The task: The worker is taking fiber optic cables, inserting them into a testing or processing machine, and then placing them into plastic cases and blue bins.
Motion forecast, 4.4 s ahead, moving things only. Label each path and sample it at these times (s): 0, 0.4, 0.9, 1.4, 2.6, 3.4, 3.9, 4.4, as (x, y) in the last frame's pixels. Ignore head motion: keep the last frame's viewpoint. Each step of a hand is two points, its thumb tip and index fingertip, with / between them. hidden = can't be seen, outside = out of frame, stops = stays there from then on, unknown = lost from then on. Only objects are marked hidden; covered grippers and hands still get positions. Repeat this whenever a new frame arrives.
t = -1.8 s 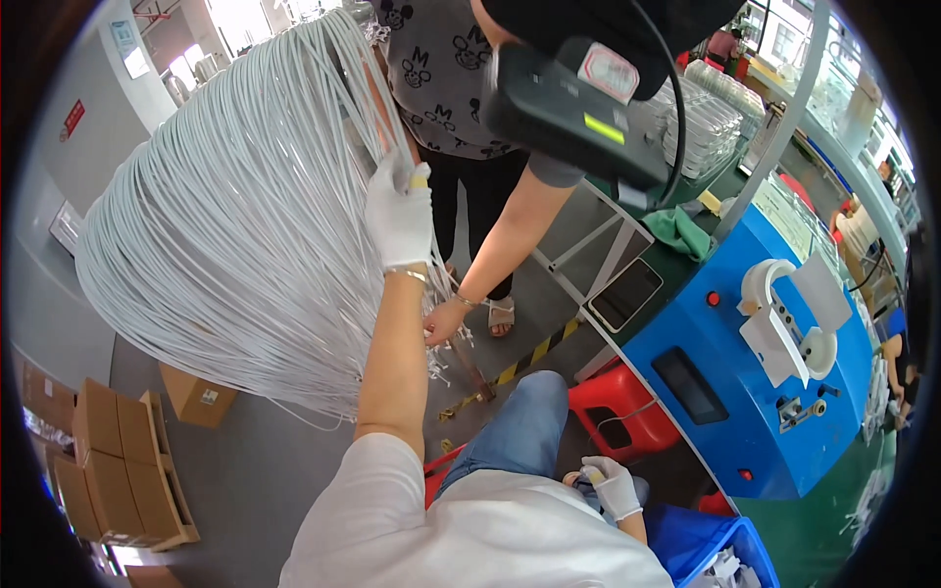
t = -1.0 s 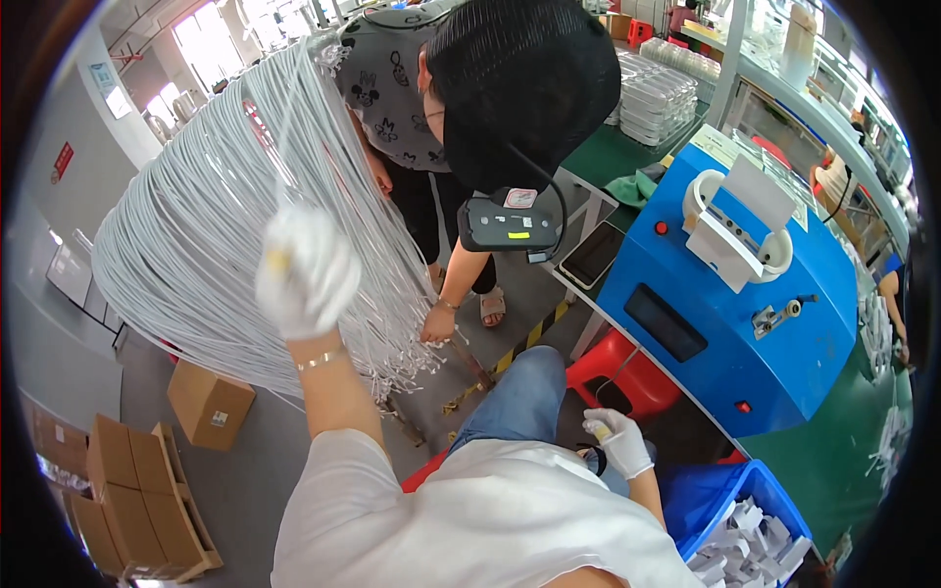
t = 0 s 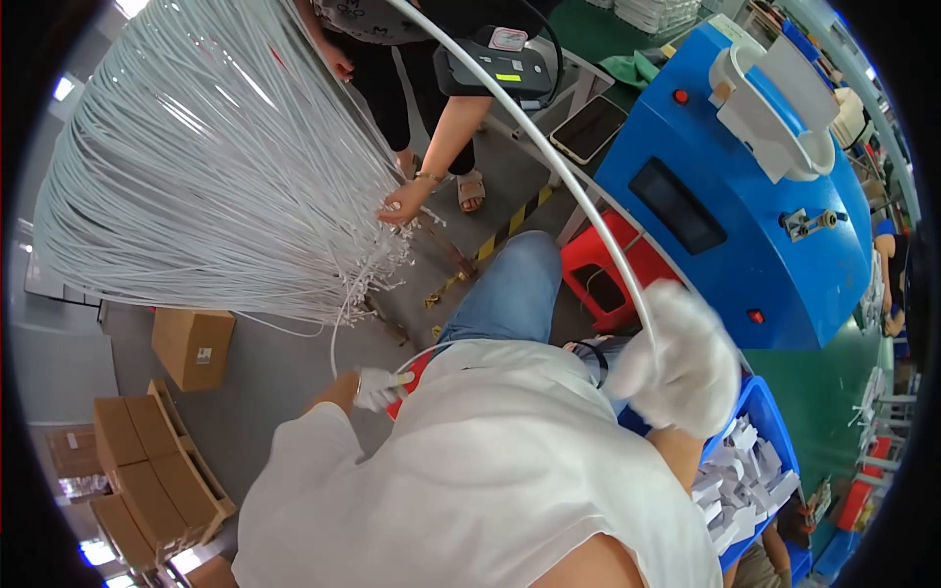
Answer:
white cable: (610, 243) (520, 336) (615, 395) (641, 307) (748, 293) (786, 310) (758, 307) (772, 303)
left hand: (404, 380)/(398, 397) (434, 351)/(440, 326) (257, 120)/(266, 148) (598, 321)/(619, 311) (714, 76)/(709, 73) (713, 39)/(717, 15) (716, 65)/(720, 41) (664, 93)/(676, 77)
right hand: (666, 408)/(635, 299) (607, 377)/(593, 353) (740, 447)/(727, 429) (740, 324)/(731, 292) (812, 343)/(805, 346) (876, 312)/(875, 273) (816, 206)/(821, 166) (844, 259)/(839, 258)

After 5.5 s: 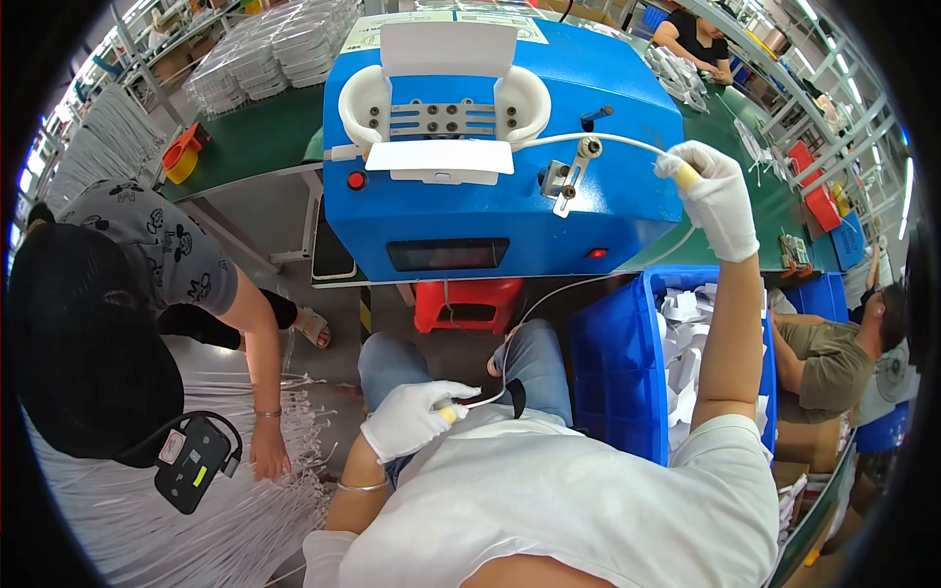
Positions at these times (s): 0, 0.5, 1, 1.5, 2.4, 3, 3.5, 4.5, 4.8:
white cable: (617, 273) (652, 284) (666, 165) (618, 156) (548, 239) (338, 188) (504, 192) (390, 180) (367, 196)
white cardboard sleeve: (444, 115) (444, 115) (444, 115) (444, 115) (444, 115) (413, 203) (420, 201) (419, 210) (426, 204)
left hand: (458, 412)/(471, 392) (459, 414)/(473, 393) (484, 423)/(502, 402) (521, 439)/(536, 416) (505, 114)/(561, 98) (324, 162)/(334, 146) (372, 166)/(379, 153) (394, 161)/(390, 143) (345, 181)/(340, 152)
right hand: (665, 156)/(664, 168) (710, 206)/(712, 222) (703, 194)/(702, 210) (687, 219)/(685, 250) (574, 80)/(572, 66) (496, 156)/(454, 136) (446, 136)/(452, 117) (446, 159)/(429, 142) (421, 154)/(438, 143)

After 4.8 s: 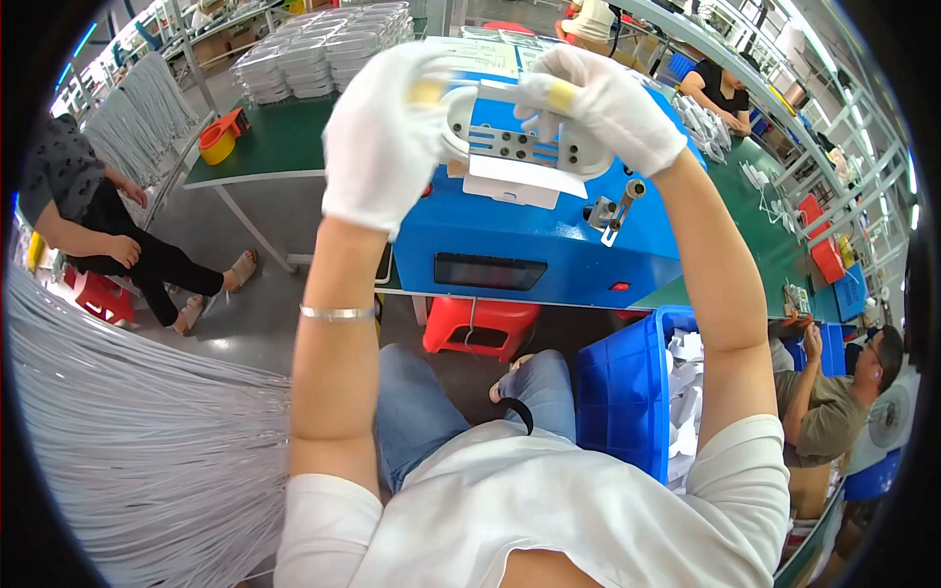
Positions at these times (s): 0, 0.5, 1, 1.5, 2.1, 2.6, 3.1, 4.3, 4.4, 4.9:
white cable: (456, 125) (436, 123) (608, 249) (708, 293) (708, 293) (708, 293) (708, 293) hidden hidden hidden
white cardboard sleeve: (519, 140) (515, 144) (598, 161) (721, 286) (721, 286) (721, 286) (721, 286) hidden hidden hidden
white cardboard sleeve: hidden hidden hidden hidden (694, 347) (586, 229) (505, 168) stops
left hand: (443, 101)/(447, 72) (371, 167)/(391, 164) (587, 411)/(552, 177) (416, 404)/(414, 352) (503, 373)/(497, 335) (493, 203)/(525, 158) (428, 109)/(429, 98) (67, 320)/(60, 334) (52, 332)/(48, 341) unknown
right hand: (526, 91)/(531, 96) (545, 115)/(530, 91) (657, 134)/(636, 116) (729, 301)/(729, 299) (714, 354)/(709, 348) (689, 213)/(673, 193) (597, 160)/(591, 146) (625, 180)/(628, 118) (620, 194)/(619, 134) (561, 283)/(554, 211)

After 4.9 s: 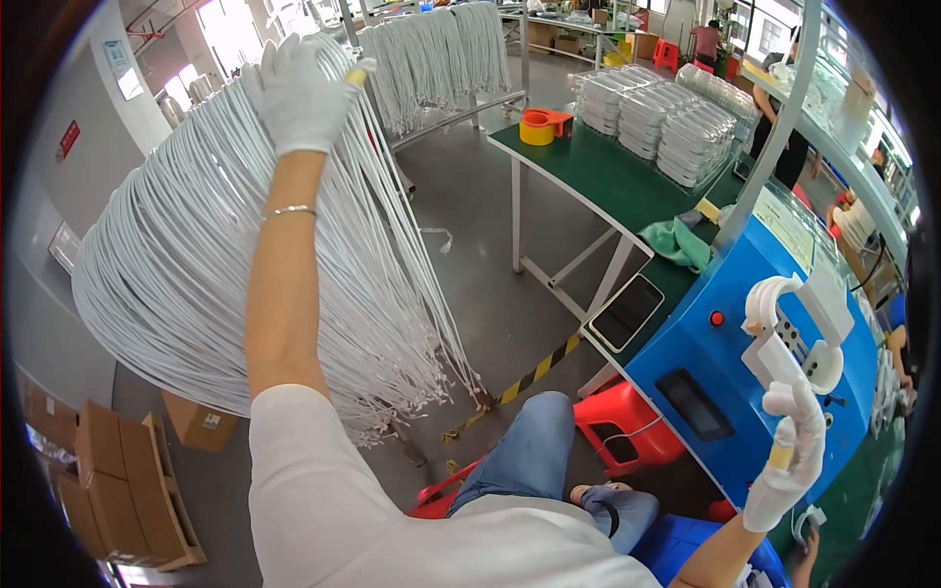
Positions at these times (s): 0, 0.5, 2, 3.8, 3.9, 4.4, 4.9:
white cable: hidden hidden (707, 496) (786, 519) (784, 514) (772, 551) (826, 464)
left hand: (372, 68)/(314, 42) (333, 60)/(350, 31) (741, 439)/(727, 458) (606, 321)/(618, 290) (596, 336)/(608, 312) (624, 468)/(632, 469) (623, 502)/(627, 501)
right hand: (777, 429)/(802, 381) (806, 438)/(822, 396) (741, 486)/(742, 467) (863, 443)/(855, 446) (863, 457)/(855, 460) (844, 491)/(834, 501) (832, 460)/(824, 468)

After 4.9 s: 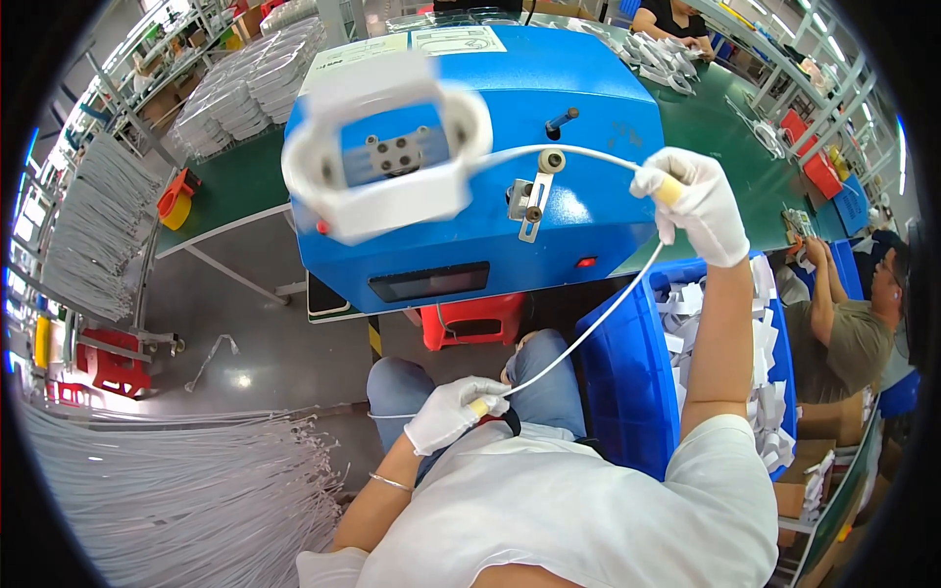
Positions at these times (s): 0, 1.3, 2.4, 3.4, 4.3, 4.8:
white cardboard sleeve: (385, 147) (385, 147) (389, 155) (370, 164) (377, 160) (463, 138)
white cable: (647, 176) (479, 164) (472, 157) (346, 119) (296, 163) (413, 152)
left hand: (495, 401)/(502, 392) (295, 257)/(315, 230) (349, 114)/(353, 96) (356, 118)/(358, 95) (294, 219)/(311, 193) (299, 267)/(315, 131)
right hand: (645, 172)/(646, 187) (598, 114)/(597, 117) (439, 92)/(414, 79) (421, 88)/(396, 82) (414, 115)/(400, 90) (483, 10)/outside

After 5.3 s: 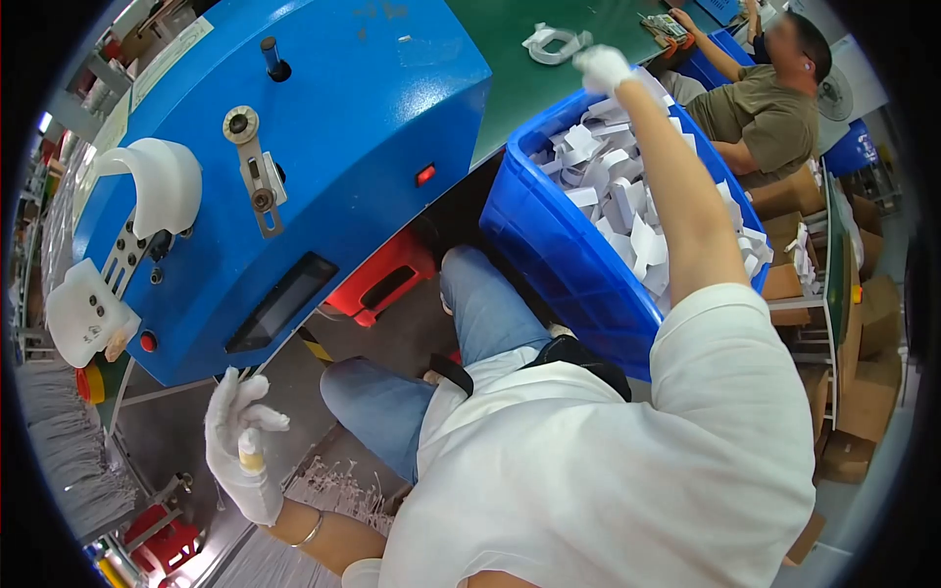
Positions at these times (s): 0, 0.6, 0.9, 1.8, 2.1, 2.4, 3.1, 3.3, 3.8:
white cardboard sleeve: hidden (559, 127) (449, 235) (125, 382) (144, 263) (114, 237) (117, 243) (109, 257) (130, 201)
left hand: (248, 437)/(225, 377) (328, 355)/(321, 322) (347, 311)/(311, 273) (81, 453)/(77, 420) (89, 341)/(48, 297) (69, 323)/(58, 325) (93, 360)/(91, 332) (154, 330)/(169, 302) (191, 327)/(194, 300)
right hand: (580, 78)/(570, 69) (580, 99)/(584, 99) (487, 192)/(484, 172) (187, 149)/(112, 135) (127, 161)/(88, 133) (128, 139)/(112, 128) (124, 171)/(126, 133) (67, 168)/(73, 136) (103, 124)/(102, 101)

